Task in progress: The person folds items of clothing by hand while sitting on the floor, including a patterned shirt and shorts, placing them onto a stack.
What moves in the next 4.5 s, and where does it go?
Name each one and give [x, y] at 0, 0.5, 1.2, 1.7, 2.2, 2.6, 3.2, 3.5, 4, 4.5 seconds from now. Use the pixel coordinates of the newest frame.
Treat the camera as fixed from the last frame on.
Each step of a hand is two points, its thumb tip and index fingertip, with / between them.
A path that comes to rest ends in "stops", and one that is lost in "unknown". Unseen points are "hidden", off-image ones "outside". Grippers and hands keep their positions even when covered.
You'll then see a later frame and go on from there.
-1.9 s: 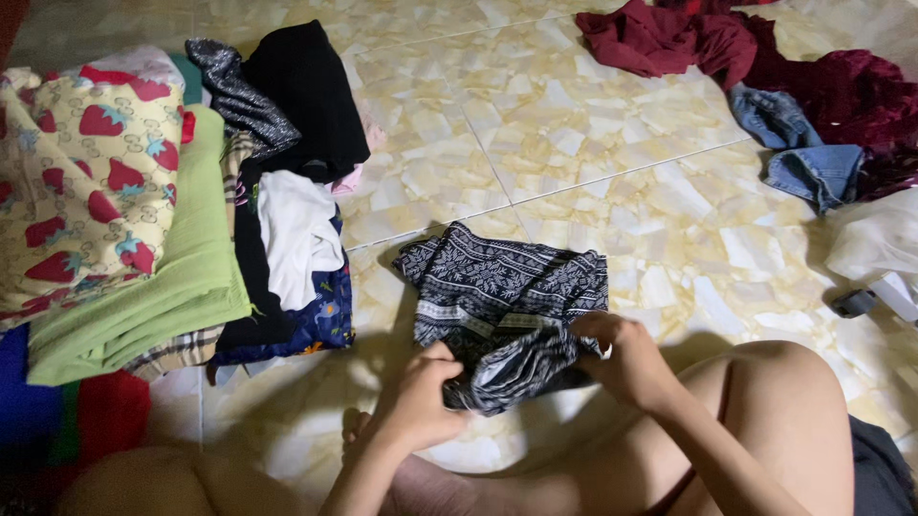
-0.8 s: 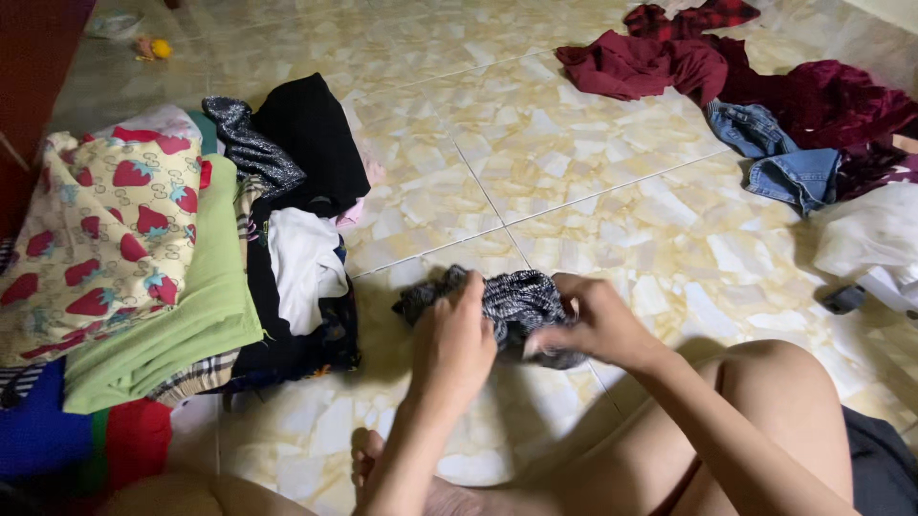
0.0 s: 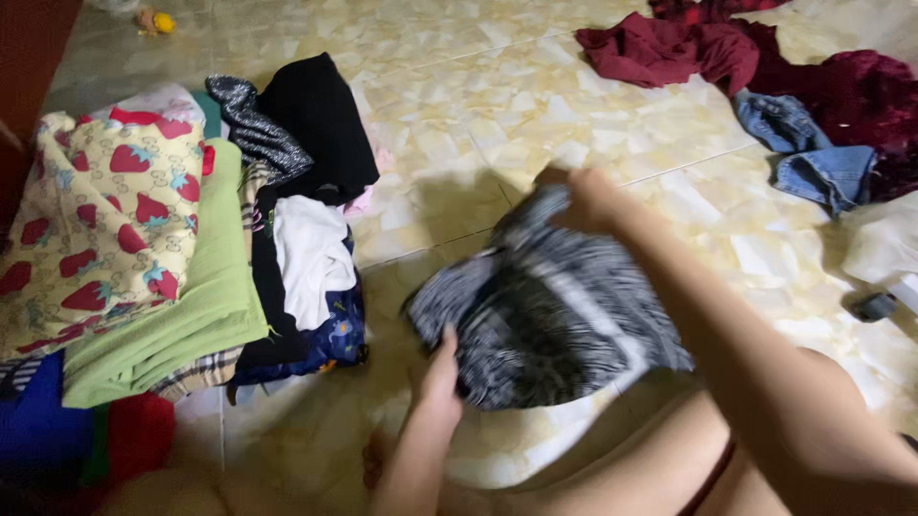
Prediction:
black-and-white patterned shorts: [542, 312] [496, 325] [494, 331] [491, 332] [482, 368] [516, 196] [496, 323] [484, 327] [459, 341] [489, 326]
left hand: [452, 330]/[457, 345] [415, 370]/[419, 409] [397, 374]/[409, 381] [395, 374]/[409, 382] [350, 346]/[348, 341] [375, 183]/[372, 176] [432, 378]/[415, 385] [431, 389]/[392, 385] [390, 389]/[366, 373] [484, 294]/[438, 279]
right hand: [551, 230]/[541, 192] [625, 336]/[641, 361] [629, 328]/[647, 339] [596, 357]/[624, 370] [659, 302]/[659, 323] [758, 146]/[749, 168] [621, 279]/[646, 274] [562, 269]/[567, 280] [475, 376]/[479, 343] [557, 339]/[551, 337]

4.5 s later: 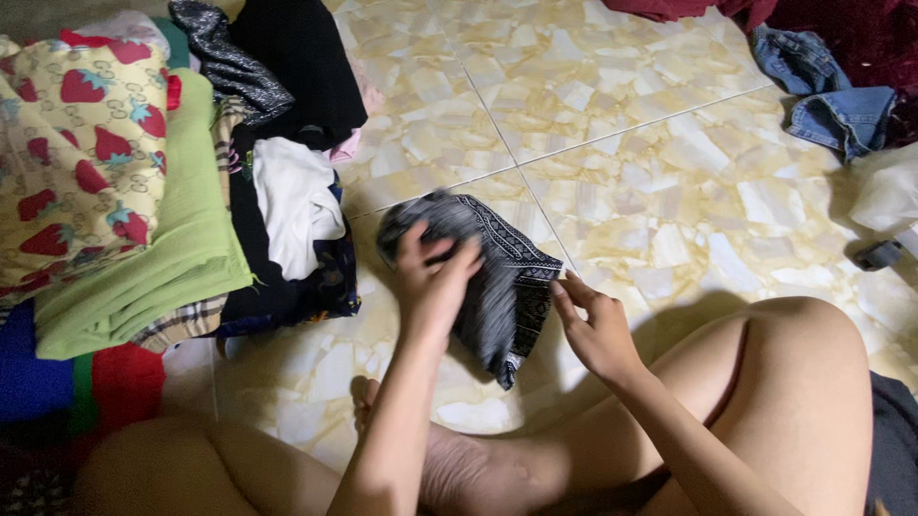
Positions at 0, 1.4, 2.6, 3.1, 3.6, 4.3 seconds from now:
black-and-white patterned shorts: [485, 280] [429, 276] outside stops
dark gray T-shirt: [892, 437] [892, 437] [892, 437] [871, 490] [872, 482] [723, 351]
left hand: [480, 246]/[431, 231] [429, 306]/[428, 313] [227, 251]/[190, 245] [669, 312]/[679, 305] [638, 305]/[647, 299] [457, 220]/[469, 204]
right hand: [554, 292]/[548, 291] [505, 339]/[494, 342] [550, 308]/[544, 312] [871, 395]/[895, 383] outside [484, 284]/[491, 257]

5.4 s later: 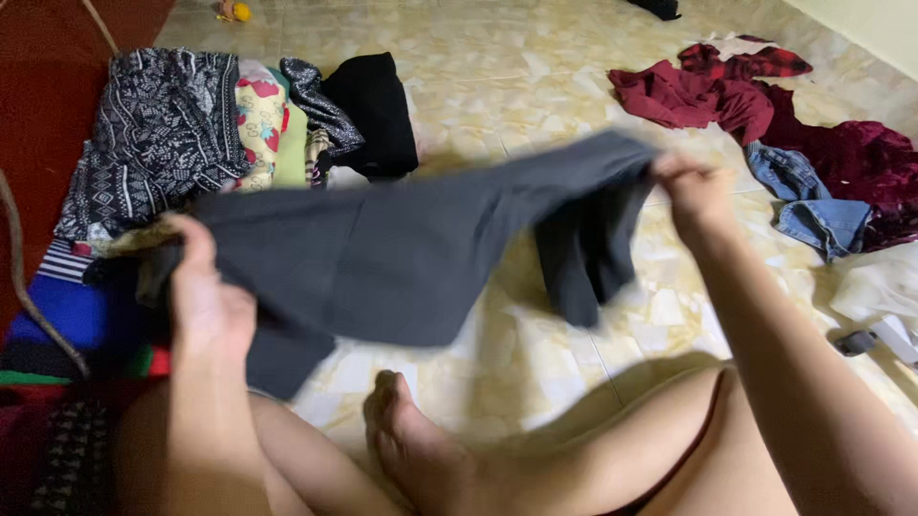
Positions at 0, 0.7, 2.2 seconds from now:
dark gray T-shirt: [423, 251] [514, 253] [519, 286]
left hand: [177, 217]/[222, 200] [523, 463]/[482, 473] [380, 321]/[377, 323]
right hand: [647, 176]/[653, 165] [537, 297]/[533, 324] [720, 326]/[726, 342]

